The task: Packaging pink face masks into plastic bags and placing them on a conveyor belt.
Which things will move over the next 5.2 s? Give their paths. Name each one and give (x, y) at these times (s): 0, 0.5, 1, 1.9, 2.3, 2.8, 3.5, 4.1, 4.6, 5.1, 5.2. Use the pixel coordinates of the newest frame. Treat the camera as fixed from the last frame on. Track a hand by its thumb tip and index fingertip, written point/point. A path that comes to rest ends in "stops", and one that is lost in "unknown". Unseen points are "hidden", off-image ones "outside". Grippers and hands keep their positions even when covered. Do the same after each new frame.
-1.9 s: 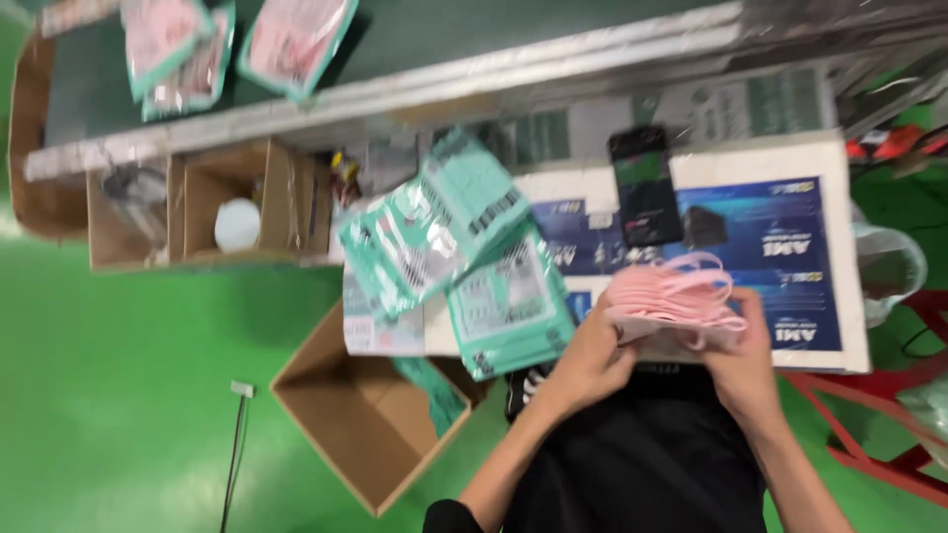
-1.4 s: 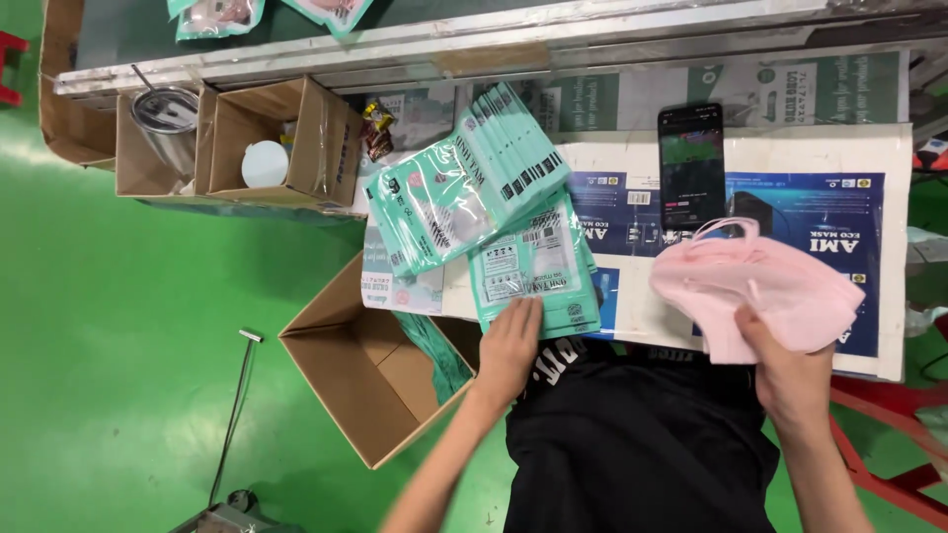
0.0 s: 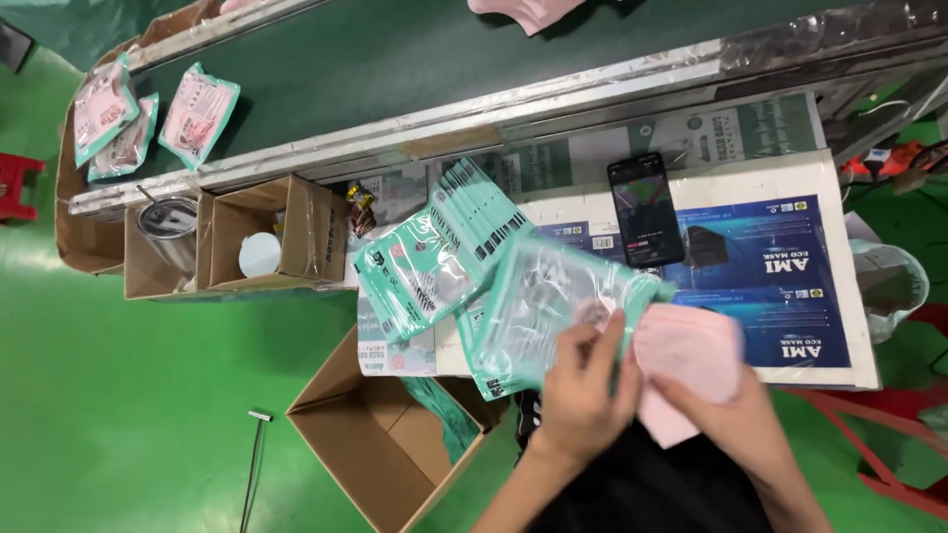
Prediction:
stack of pink face masks: (684, 363) (618, 373) (590, 360) (631, 366) hidden hidden hidden (623, 373) (510, 283) (236, 103) (236, 103)
teal plastic mask bag: (563, 314) (575, 319) (604, 375) (645, 377) (625, 373) (634, 382) (632, 381) (623, 367) (517, 276) (209, 101) (209, 101)
stack of pink face masks: (527, 12) (527, 12) (527, 12) (527, 12) (527, 12) (527, 12) (527, 12) (527, 12) (527, 12) (527, 12) outside
left hand: (628, 358)/(618, 315) (641, 398)/(650, 352) (659, 424)/(654, 404) (645, 401)/(652, 394) (615, 396)/(618, 388) (639, 396)/(644, 388) (601, 392)/(608, 386) (554, 373)/(546, 364) (499, 313)/(485, 285) (290, 76)/(254, 76) (290, 40)/(247, 57)
right hand: (681, 373)/(686, 343) (651, 380)/(647, 334) (666, 391)/(669, 374) (696, 404)/(687, 383) (701, 381)/(685, 365) (678, 399)/(678, 381) (701, 390)/(692, 369) (698, 379)/(695, 359) (586, 231)/(580, 228) (380, 89)/(371, 32) (363, 78)/(348, 26)

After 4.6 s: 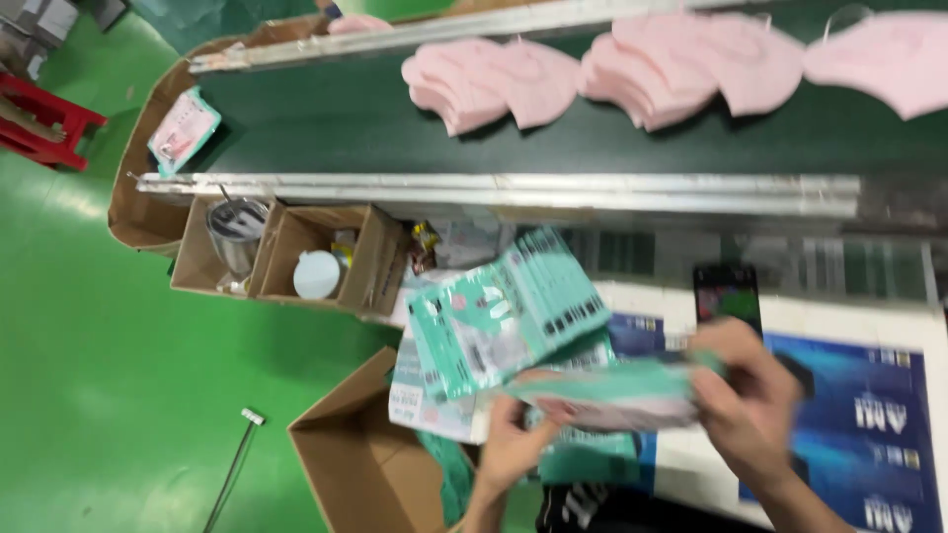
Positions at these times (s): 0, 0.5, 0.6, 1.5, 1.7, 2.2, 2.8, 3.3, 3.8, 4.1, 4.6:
stack of pink face masks: (610, 407) (384, 159) stops
teal plastic mask bag: (607, 394) (487, 241) stops
stack of pink face masks: (492, 83) (492, 83) (434, 79) (727, 468) (753, 472) (763, 462) (762, 459) (817, 492) outside outside (770, 523)
teal plastic mask bag: hidden hidden hidden (571, 425) (571, 425) (571, 425) (571, 425) (565, 419) (637, 455) (672, 462) (671, 440)
left hand: (567, 418)/(557, 384) (411, 130)/(376, 120) (420, 99)/(374, 101) (702, 508)/(675, 406) (741, 515)/(697, 401) (743, 515)/(707, 407) (734, 513)/(735, 467) (556, 495)/(566, 450) (617, 525)/(638, 491) (627, 495)/(661, 467) (747, 518)/(751, 480)
right hand: (697, 372)/(690, 367) (495, 165)/(504, 114) (485, 152)/(486, 105) (758, 518)/(747, 479) (748, 506)/(776, 449) (748, 500)/(809, 430) (750, 505)/(772, 449) (809, 506)/(838, 471) outside outside outside/(754, 500)

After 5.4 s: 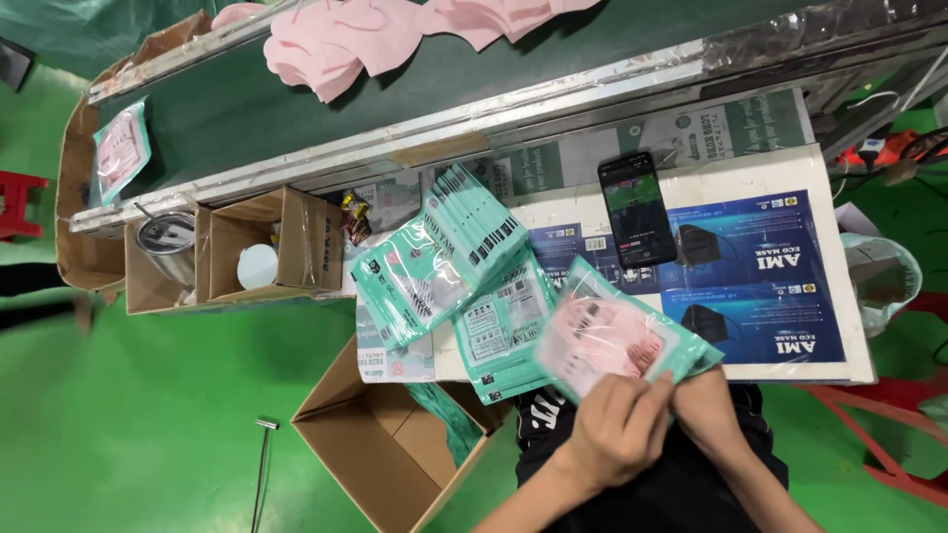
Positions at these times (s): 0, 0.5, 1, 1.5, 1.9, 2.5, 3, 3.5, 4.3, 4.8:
stack of pink face masks: (604, 341) hidden hidden hidden (609, 390) (277, 194) (115, 202) stops
teal plastic mask bag: (619, 338) (652, 382) (628, 379) (626, 387) (609, 379) (264, 188) (116, 200) stops
stack of pink face masks: (344, 43) (344, 43) (344, 43) (344, 43) (344, 43) (344, 43) (321, 31) (513, 195) (654, 348) (671, 337)
left hand: (658, 397)/(660, 375) (641, 378)/(641, 365) (645, 406)/(645, 392) (620, 407)/(610, 400) (561, 391)/(555, 385) (220, 203)/(175, 197) (305, 29)/(242, 51) (476, 244)/(439, 199) (645, 387)/(611, 314) (628, 394)/(611, 344)
right hand: (652, 364)/(644, 344) (664, 407)/(676, 371) (687, 388)/(675, 375) (685, 385)/(673, 366) (672, 373)/(667, 352) (418, 176)/(410, 138) (341, 104)/(339, 46) (534, 229)/(520, 176) (651, 388)/(656, 333) (671, 383)/(701, 328)

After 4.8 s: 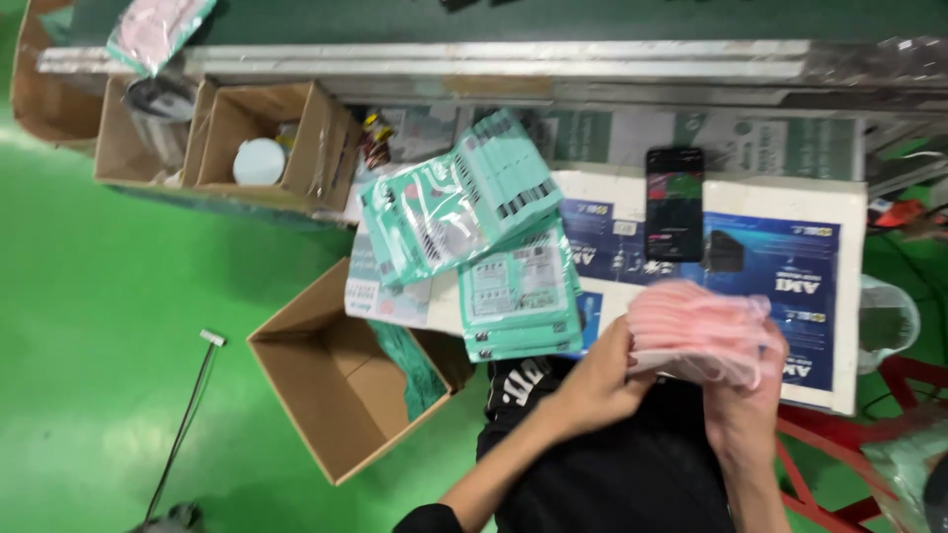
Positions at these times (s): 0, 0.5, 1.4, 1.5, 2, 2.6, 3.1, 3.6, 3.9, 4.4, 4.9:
stack of pink face masks: (699, 332) (745, 332) (640, 436) (720, 458) (689, 362) (623, 319) hidden hidden hidden hidden (604, 346)
teal plastic mask bag: (517, 289) (520, 297) (577, 294) (580, 271) (605, 306) (617, 301) (673, 389) (667, 376) (664, 381) (656, 370) (604, 338)
left hand: (656, 374)/(651, 322) (513, 359)/(524, 316) (537, 332)/(575, 301) (586, 352)/(616, 317) (679, 367)/(687, 331) (673, 388)/(691, 362) (669, 378)/(678, 367) (670, 398)/(696, 388) (670, 399)/(685, 390) (660, 386)/(673, 372) (556, 337)/(565, 323)
right hand: (693, 373)/(734, 328) (735, 348)/(759, 328) (689, 453)/(646, 403) (688, 429)/(671, 372) (712, 355)/(689, 343) (654, 349)/(671, 343) (720, 400)/(712, 369) (710, 402)/(715, 380) (697, 403)/(697, 379) (705, 380)/(708, 363) (676, 331)/(672, 314)

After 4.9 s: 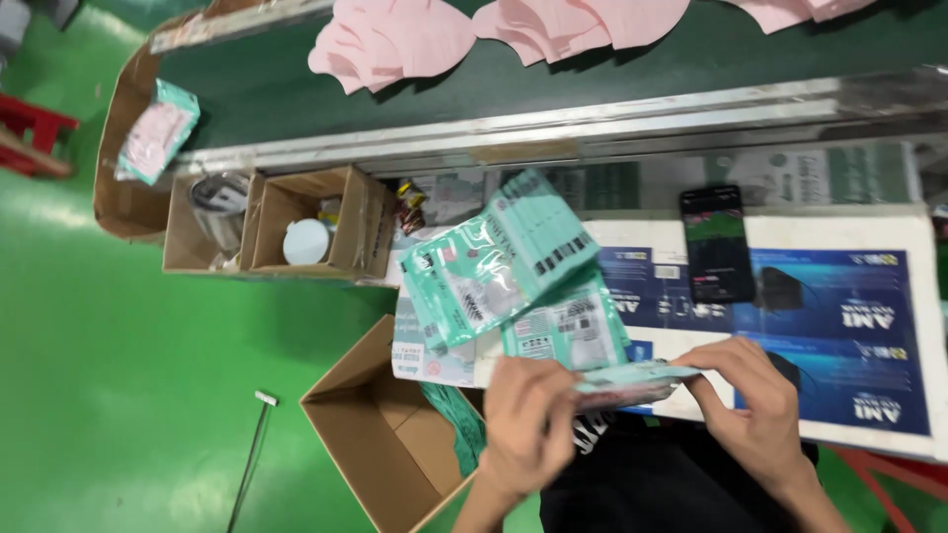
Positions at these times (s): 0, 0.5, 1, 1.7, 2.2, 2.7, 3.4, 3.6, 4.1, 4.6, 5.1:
stack of pink face masks: (622, 394) (444, 288) hidden hidden hidden hidden hidden hidden hidden hidden hidden
teal plastic mask bag: (625, 383) (443, 283) hidden hidden hidden hidden hidden hidden hidden hidden hidden
stack of pink face masks: (391, 40) (391, 40) (250, 63) (503, 275) (753, 404) (754, 343) (663, 436) (619, 504) (742, 427) (711, 423) (698, 412)
teal plastic mask bag: hidden (535, 344) (535, 344) (535, 344) (535, 344) (535, 344) (534, 355) (553, 374) (609, 328) (606, 352) (619, 360)
left hand: (567, 392)/(571, 379) (420, 304)/(399, 279) (256, 73)/(202, 98) (513, 323)/(518, 297) (721, 421)/(706, 330) (740, 402)/(703, 355) (550, 411)/(552, 399) (577, 419)/(588, 386) (620, 403)/(632, 364) (646, 391)/(642, 362) (676, 425)/(686, 395)
right hand: (695, 375)/(688, 359) (498, 209)/(487, 185) (385, 115)/(367, 66) (572, 284)/(565, 242) (741, 416)/(760, 346) (795, 385)/(778, 332) (692, 424)/(670, 386) (694, 510)/(616, 471) (732, 435)/(740, 385) (708, 418)/(716, 384) (697, 391)/(708, 359)

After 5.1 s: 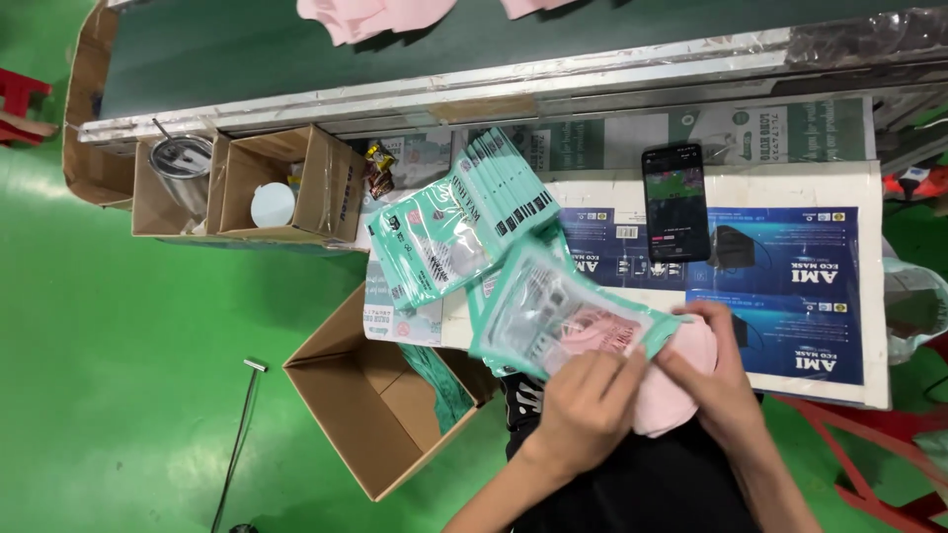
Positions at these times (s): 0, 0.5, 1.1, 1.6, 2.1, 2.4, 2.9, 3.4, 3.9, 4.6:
stack of pink face masks: (652, 367) (585, 319) hidden hidden hidden hidden hidden (494, 357) (83, 90) hidden
teal plastic mask bag: (570, 318) (598, 311) (629, 381) (654, 358) (650, 382) (656, 379) (598, 382) (477, 342) (84, 92) (31, 70)
stack of pink face masks: (376, 16) (376, 16) (376, 16) (376, 16) (376, 16) (376, 16) (376, 16) (376, 16) (376, 16) outside
stack of pink face masks: (541, 6) (541, 6) (541, 6) (541, 6) (541, 6) (541, 6) (541, 6) (541, 6) (541, 6) outside
left hand: (630, 380)/(639, 350) (643, 386)/(651, 364) (597, 372)/(615, 354) (625, 386)/(629, 377) (631, 393)/(627, 380) (626, 386)/(633, 379) (581, 403)/(586, 393) (430, 367)/(420, 346) (67, 122)/outside (231, 33)/(137, 21)
right hand: (657, 348)/(669, 317) (620, 353)/(626, 315) (659, 393)/(650, 360) (661, 394)/(655, 363) (671, 391)/(660, 370) (671, 388)/(673, 364) (643, 382)/(647, 363) (564, 317)/(554, 296) (329, 77)/outside outside

